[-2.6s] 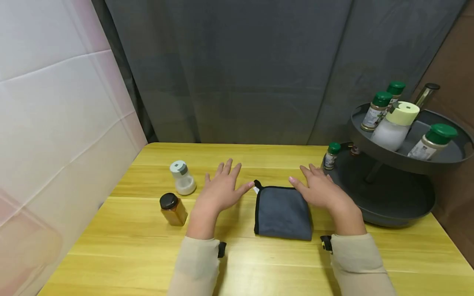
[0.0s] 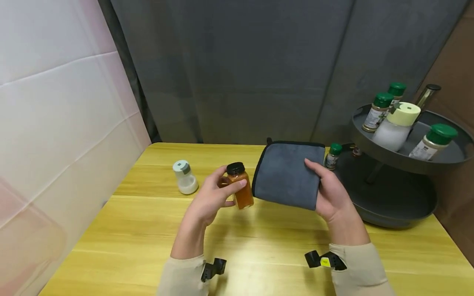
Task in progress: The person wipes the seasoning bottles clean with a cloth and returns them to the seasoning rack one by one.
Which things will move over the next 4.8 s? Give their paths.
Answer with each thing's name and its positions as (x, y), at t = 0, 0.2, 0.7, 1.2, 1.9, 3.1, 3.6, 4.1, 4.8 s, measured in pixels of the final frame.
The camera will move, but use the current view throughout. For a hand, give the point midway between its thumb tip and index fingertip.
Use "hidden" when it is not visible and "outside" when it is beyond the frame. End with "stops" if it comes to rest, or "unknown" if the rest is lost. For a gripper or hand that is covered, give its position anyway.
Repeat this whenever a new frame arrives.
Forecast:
orange spice jar with black cap: (241, 186) (246, 190) (254, 191) (252, 187) (250, 186) (254, 190) (252, 194) (252, 189) (258, 195)
gray cloth with black trim: (289, 174) (288, 173) (264, 172) (262, 169) (263, 171) (262, 172) (263, 173) (269, 173) (262, 172)
left hand: (233, 177) (242, 178) (253, 190) (251, 187) (249, 187) (253, 191) (252, 187) (253, 183) (255, 188)
right hand: (291, 157) (283, 157) (258, 177) (255, 170) (256, 175) (254, 170) (256, 174) (258, 178) (256, 170)

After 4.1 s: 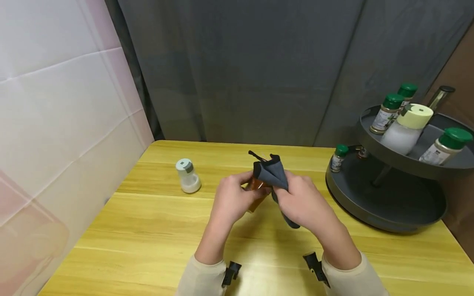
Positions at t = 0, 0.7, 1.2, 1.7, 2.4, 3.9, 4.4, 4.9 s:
gray cloth with black trim: (273, 174) (267, 173) (268, 174) (270, 174) (270, 173) (267, 162) stops

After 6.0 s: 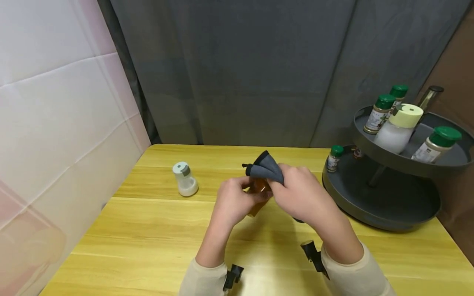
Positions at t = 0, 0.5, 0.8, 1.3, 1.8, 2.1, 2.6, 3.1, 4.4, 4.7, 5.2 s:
orange spice jar with black cap: (258, 193) (260, 194) (262, 194) (265, 185) (265, 179) (270, 180) (269, 180) (267, 178) (272, 177) (269, 175) (273, 178)
gray cloth with black trim: (267, 168) (269, 172) (267, 165) (287, 167) (283, 187) (291, 173) (290, 178) (287, 180) (295, 172) (285, 194) (295, 184)
left hand: (257, 192) (258, 193) (261, 189) (259, 173) (252, 167) (258, 168) (258, 168) (257, 167) (262, 165) (260, 164) (263, 167)
right hand: (260, 181) (265, 186) (259, 176) (276, 161) (264, 175) (275, 170) (274, 171) (274, 169) (278, 168) (270, 181) (277, 177)

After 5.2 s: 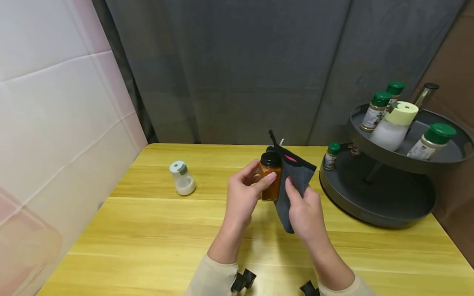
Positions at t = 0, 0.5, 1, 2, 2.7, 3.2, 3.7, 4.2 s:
orange spice jar with black cap: (270, 177) (272, 179) (268, 178) (263, 174) (263, 175) (254, 172) (259, 174) (263, 175)
gray cloth with black trim: (292, 182) (295, 170) (291, 172) (281, 192) (285, 179) (277, 195) (293, 171) (284, 186)
left hand: (261, 166) (261, 168) (258, 167) (254, 163) (254, 165) (240, 159) (250, 165) (256, 166)
right hand: (274, 176) (279, 166) (273, 166) (265, 177) (269, 168) (262, 180) (286, 160) (266, 176)

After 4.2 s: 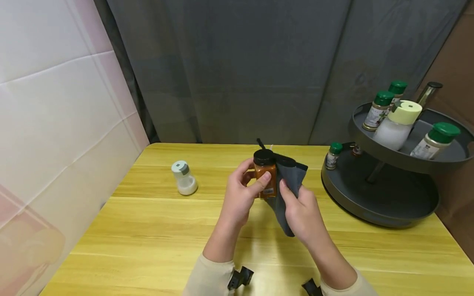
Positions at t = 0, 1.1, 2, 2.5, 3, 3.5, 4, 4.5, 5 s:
gray cloth with black trim: (287, 186) (290, 181) (290, 182) (284, 194) (280, 202) (282, 196) (288, 181) (291, 178) (293, 193)
left hand: (258, 166) (260, 170) (261, 170) (259, 168) (258, 167) (255, 168) (258, 169) (260, 168) (242, 158)
right hand: (268, 176) (269, 176) (272, 172) (269, 179) (266, 186) (264, 185) (267, 175) (269, 173) (281, 183)

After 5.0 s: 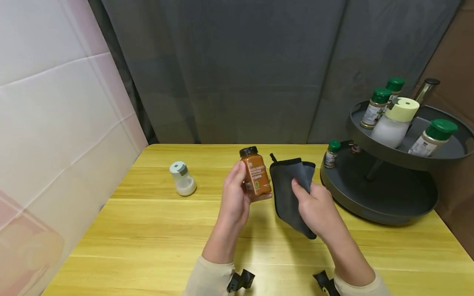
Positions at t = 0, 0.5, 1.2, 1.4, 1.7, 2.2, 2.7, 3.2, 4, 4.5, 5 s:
orange spice jar with black cap: (256, 173) (266, 177) (274, 180) (271, 180) (267, 177) (264, 178) (263, 176) (268, 180) stops
gray cloth with black trim: (291, 192) (297, 172) (295, 175) (292, 175) (285, 197) (279, 200) (282, 193) (288, 176) (284, 194) (285, 191) (289, 177)
left hand: (239, 158) (259, 169) (267, 173) (265, 171) (261, 170) (258, 170) (257, 169) (262, 172) stops
right hand: (279, 182) (287, 164) (274, 173) (270, 176) (267, 183) (264, 188) (263, 186) (266, 178) (266, 188) (264, 187) (266, 180)

